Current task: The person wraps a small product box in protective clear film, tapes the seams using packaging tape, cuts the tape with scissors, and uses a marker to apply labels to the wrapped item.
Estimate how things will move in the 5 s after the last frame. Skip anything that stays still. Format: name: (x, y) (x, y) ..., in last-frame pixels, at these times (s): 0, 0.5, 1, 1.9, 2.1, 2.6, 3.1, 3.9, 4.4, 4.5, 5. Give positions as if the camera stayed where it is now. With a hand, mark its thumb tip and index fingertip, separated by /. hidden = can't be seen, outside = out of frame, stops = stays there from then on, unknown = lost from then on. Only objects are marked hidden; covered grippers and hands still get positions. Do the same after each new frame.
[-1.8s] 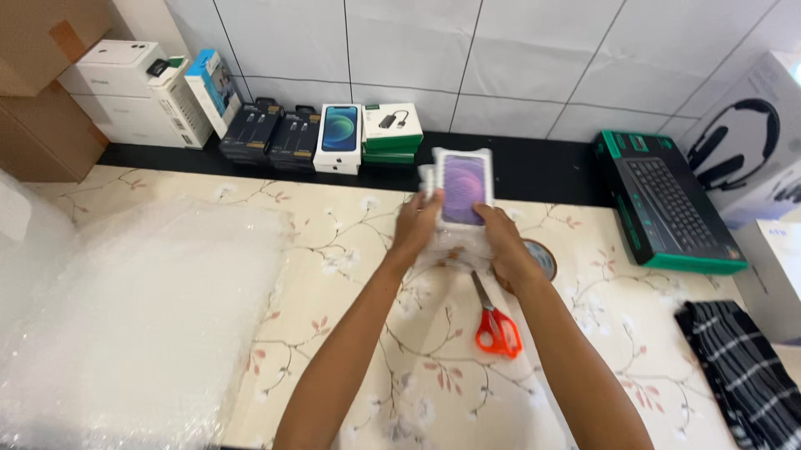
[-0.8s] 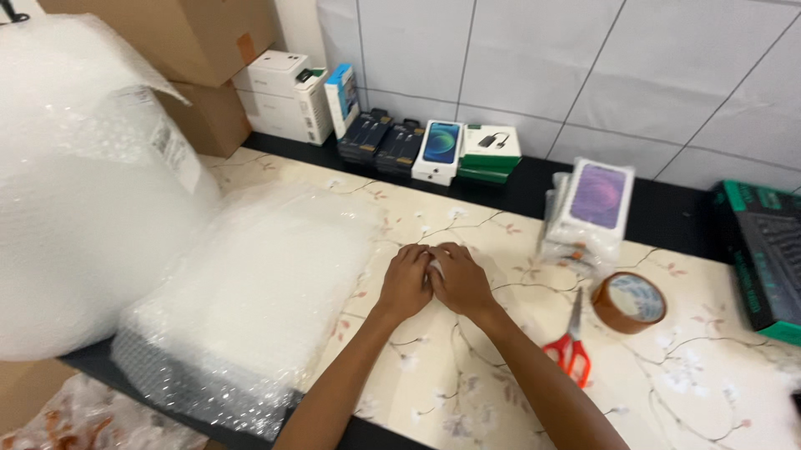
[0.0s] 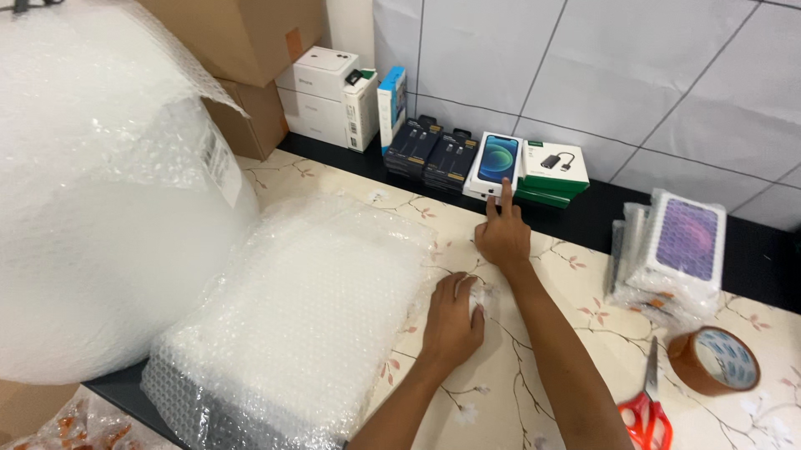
white iPhone box with blue phone picture: (498, 160) (490, 214) (515, 323) (542, 353) (543, 362) stops
clear bubble wrap sheet: (300, 325) (300, 325) (300, 325) (300, 325) (300, 325) (330, 317) (349, 309) (345, 309) (338, 330) (339, 331) (401, 331)
left hand: (479, 307)/(475, 281) (475, 279)/(455, 252) (496, 325)/(490, 279) (499, 336)/(481, 309) (396, 319)/(367, 295) (381, 345)/(387, 339) (377, 342)/(376, 321) (400, 367)/(388, 308) (243, 293)/(244, 263) (236, 292)/(238, 262) (306, 295)/(301, 251)
right hand: (486, 228)/(484, 206) (499, 280)/(505, 256) (558, 389)/(585, 362) (559, 373)/(582, 338) (492, 361)/(499, 334) (404, 297)/(433, 276) (431, 272)/(443, 247) (411, 298)/(423, 286) (365, 344)/(373, 326) (376, 340)/(378, 328) (488, 304)/(494, 289)

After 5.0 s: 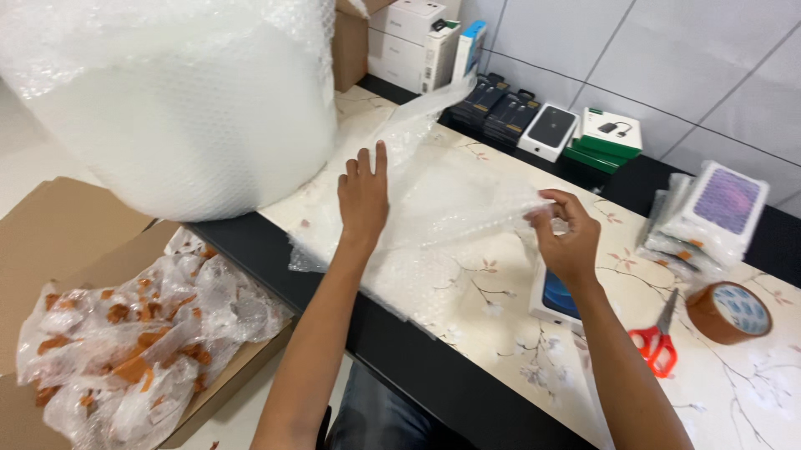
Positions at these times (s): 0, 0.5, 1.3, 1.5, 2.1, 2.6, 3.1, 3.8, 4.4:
white iPhone box with blue phone picture: (557, 290) (557, 290) (557, 290) (557, 290) (575, 279) (643, 314) (669, 312) (666, 307) (666, 307)
clear bubble wrap sheet: (451, 225) (568, 241) (532, 257) (530, 258) (554, 275) (555, 301) (558, 310) (547, 307) (547, 307)
clear bubble wrap sheet: hidden (386, 206) (386, 206) (386, 206) (386, 206) (386, 206) (386, 206) (410, 240) (399, 226)
left hand: (373, 189)/(379, 146) (467, 201)/(519, 165) (471, 221)/(469, 199) (464, 228)/(460, 200) (552, 272)/(540, 245) (567, 285)/(540, 259) (540, 282)/(530, 252) (412, 233)/(397, 215) (356, 197)/(355, 186)
right hand: (531, 211)/(539, 196) (652, 233)/(654, 220) (612, 294)/(615, 278) (636, 297)/(617, 280) (589, 323)/(578, 287) (626, 357)/(653, 333) (662, 362)/(696, 326) (478, 261)/(495, 263) (459, 209)/(464, 207)

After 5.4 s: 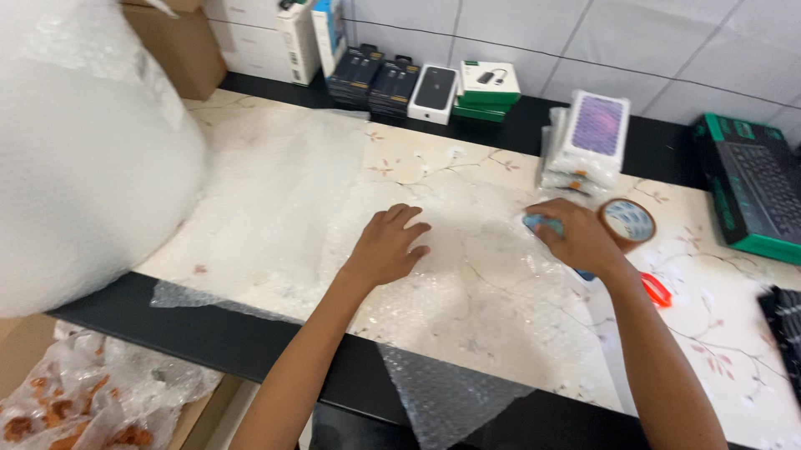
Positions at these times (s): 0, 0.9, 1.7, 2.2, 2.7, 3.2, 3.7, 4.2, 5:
white iPhone box with blue phone picture: (551, 235) (591, 248) (599, 258) (589, 249) (592, 252) (707, 237) (602, 244) (559, 241) (510, 275)
clear bubble wrap sheet: (469, 300) (505, 301) (468, 282) (507, 287) (513, 288) (535, 288) (525, 297) (507, 293) (507, 284)
left hand: (421, 245)/(426, 226) (454, 249)/(429, 219) (394, 213)/(376, 211) (463, 241)/(448, 210) (497, 260)/(511, 231) (515, 239)/(521, 203) (518, 268)/(498, 224) (478, 294)/(477, 247) (474, 275)/(475, 241)
right hand: (531, 239)/(521, 219) (601, 269)/(606, 254) (493, 255)/(491, 223) (611, 255)/(611, 247) (597, 300)/(627, 251) (668, 287)/(750, 240) (588, 282)/(665, 241) (558, 279)/(584, 239) (498, 326)/(508, 277)

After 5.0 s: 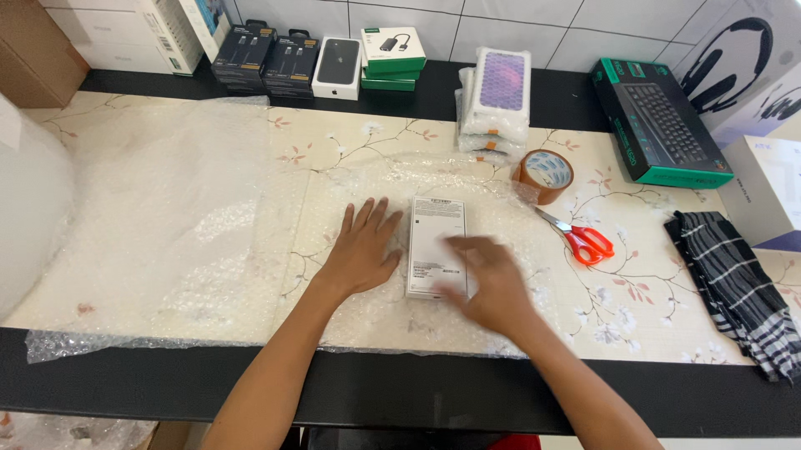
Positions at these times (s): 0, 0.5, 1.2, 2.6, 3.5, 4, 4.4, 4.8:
clear bubble wrap sheet: (432, 256) (437, 254) (399, 254) (445, 253) (424, 248) (432, 259) (444, 258) (442, 255)
left hand: (402, 253)/(400, 218) (434, 282)/(427, 225) (357, 224)/(339, 200) (415, 197)/(406, 179) (401, 159)/(388, 142) (404, 220)/(393, 198) (413, 235)/(406, 221) (428, 218)/(405, 195)
right hand: (430, 300)/(431, 249) (525, 250)/(530, 233) (407, 248)/(419, 206) (472, 233)/(458, 216) (411, 270)/(410, 209) (444, 223)/(445, 229) (474, 233)/(474, 236) (466, 212)/(454, 201)

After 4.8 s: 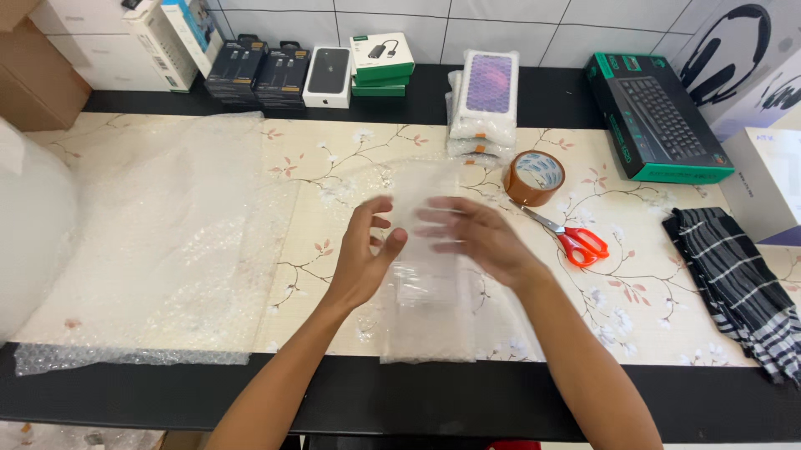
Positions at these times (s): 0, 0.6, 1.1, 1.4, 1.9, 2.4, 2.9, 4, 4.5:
white iPhone box with blue phone picture: (427, 260) (427, 260) (427, 260) (425, 255) (426, 253) (423, 250) (416, 232) (408, 244) (412, 246)
clear bubble wrap sheet: (428, 262) (422, 262) (434, 258) (424, 262) (410, 262) (412, 266) (412, 266) (412, 266) (420, 266)
left hand: (408, 228)/(390, 204) (422, 259)/(420, 200) (412, 244)/(405, 218) (370, 250)/(349, 279) (320, 240)/(318, 234) (382, 282)/(393, 252) (377, 285)/(378, 238) (374, 276)/(380, 212) (395, 279)/(392, 222)
right hand: (450, 219)/(439, 208) (449, 249)/(427, 228) (550, 210)/(553, 177) (456, 248)/(463, 249) (444, 254)/(456, 249) (444, 312)/(454, 238) (440, 283)/(443, 198) (432, 281)/(431, 219) (447, 188)/(445, 174)

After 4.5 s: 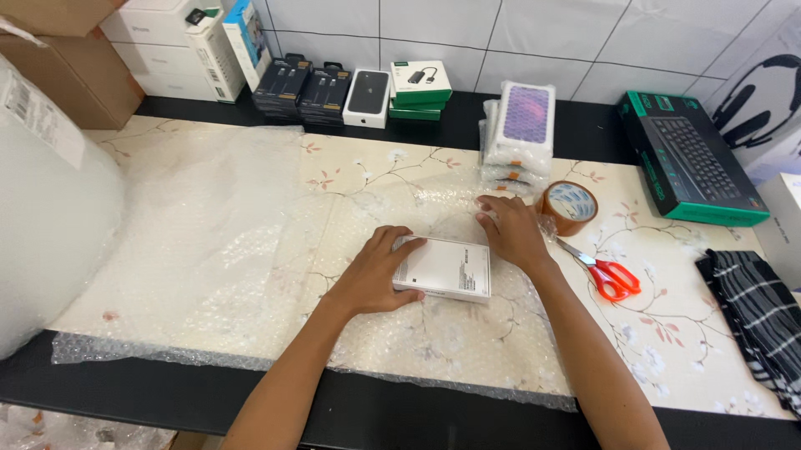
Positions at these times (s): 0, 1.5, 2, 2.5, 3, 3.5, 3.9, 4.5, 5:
clear bubble wrap sheet: (444, 288) (437, 311) (437, 310) (432, 312) (420, 311) (436, 302) (436, 302) (436, 302) (437, 294)
left hand: (424, 299)/(424, 243) (395, 291)/(394, 272) (397, 290)/(406, 267) (411, 291)/(409, 272) (361, 283)/(372, 264) (367, 279)/(379, 261) (368, 279)/(381, 259) (392, 288)/(394, 251) (409, 294)/(410, 259)
right hand: (478, 213)/(476, 199) (457, 299)/(470, 278) (422, 401)/(429, 371) (438, 377)/(437, 372) (457, 316)/(473, 321) (473, 304)/(491, 275) (477, 303)/(493, 274) (463, 310)/(484, 285) (453, 219)/(451, 199)

